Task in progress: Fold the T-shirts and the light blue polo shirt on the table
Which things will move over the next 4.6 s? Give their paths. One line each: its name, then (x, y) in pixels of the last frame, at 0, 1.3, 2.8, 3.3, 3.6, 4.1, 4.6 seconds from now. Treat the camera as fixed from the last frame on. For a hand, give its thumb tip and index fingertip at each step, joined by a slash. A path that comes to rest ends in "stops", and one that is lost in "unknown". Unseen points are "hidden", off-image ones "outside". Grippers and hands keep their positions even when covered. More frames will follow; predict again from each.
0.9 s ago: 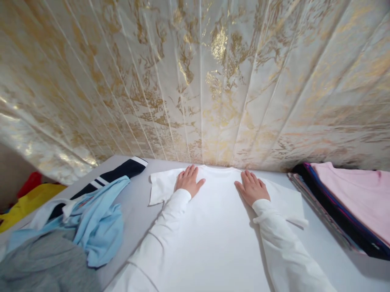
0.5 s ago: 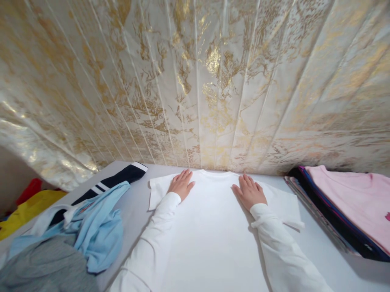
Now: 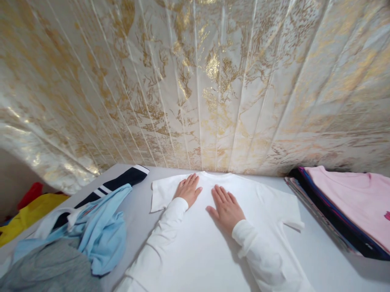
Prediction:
white T-shirt: (214, 237) (214, 237) (209, 228) (224, 228) stops
right hand: (209, 207)/(213, 190) (247, 196)/(250, 185) (175, 174)/(177, 171) (201, 171)/(201, 170) (206, 174)/(207, 172) (212, 180)/(213, 178) (224, 188)/(222, 183)

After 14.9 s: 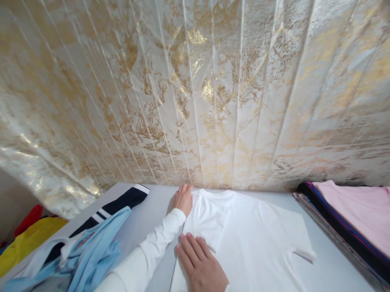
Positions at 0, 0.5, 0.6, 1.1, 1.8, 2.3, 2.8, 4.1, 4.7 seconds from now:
white T-shirt: (232, 248) (229, 252) (229, 252) (230, 256) (237, 256) (237, 256) (231, 258) (221, 260) (221, 257)
left hand: (193, 193)/(195, 189) (211, 254)/(214, 230) (208, 252)/(213, 241) (209, 247)/(212, 248) (201, 254)/(205, 241) (227, 246)/(231, 228) (216, 219)/(221, 216) (214, 225)/(218, 210) (223, 232)/(220, 213)
right hand: outside/(177, 246) (217, 225)/(213, 209) (216, 227)/(213, 209) (216, 228)/(213, 208) (216, 228)/(213, 208) (288, 215)/(288, 205) (265, 204)/(261, 198) (240, 194)/(235, 195) (227, 217)/(224, 201)

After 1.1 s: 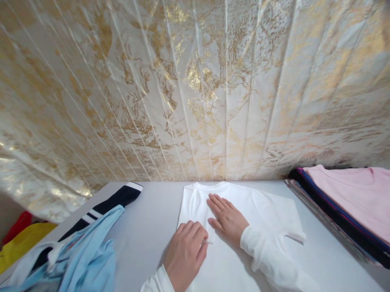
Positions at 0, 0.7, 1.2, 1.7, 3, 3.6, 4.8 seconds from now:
white T-shirt: (223, 245) (228, 245) (228, 245) (224, 246) (215, 249) (216, 246) (214, 240)
left hand: (203, 238)/(207, 239) (196, 246)/(200, 233) (221, 236)/(225, 218) (210, 210)/(215, 207) (208, 216)/(213, 202) (217, 222)/(214, 205) (252, 255)/(242, 223)
right hand: (210, 220)/(207, 200) (210, 219)/(208, 200) (280, 201)/(280, 192) (258, 193)/(254, 187) (234, 185)/(229, 186) (222, 207)/(219, 192) (235, 183)/(226, 184)

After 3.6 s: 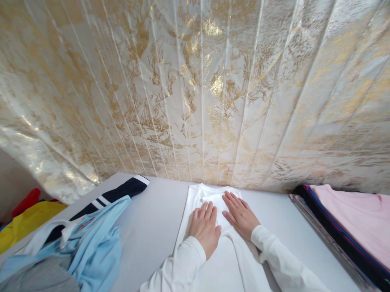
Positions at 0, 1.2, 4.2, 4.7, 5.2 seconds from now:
white T-shirt: (218, 247) (217, 241) outside (213, 276) (213, 275)
left hand: (220, 225)/(218, 208) (253, 261)/(245, 230) outside unknown
right hand: (224, 212)/(223, 197) (239, 190)/(231, 189) outside (225, 220)/(223, 221) (248, 222)/(244, 218)

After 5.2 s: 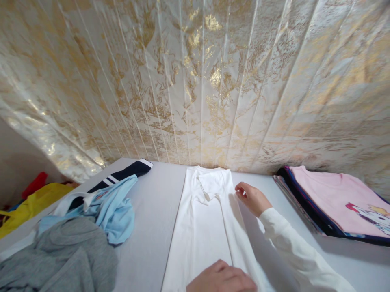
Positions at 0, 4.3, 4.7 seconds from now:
white T-shirt: (207, 231) (207, 231) (209, 220)
right hand: (237, 194)/(234, 192) (226, 200)/(219, 185) (226, 202)/(221, 186)

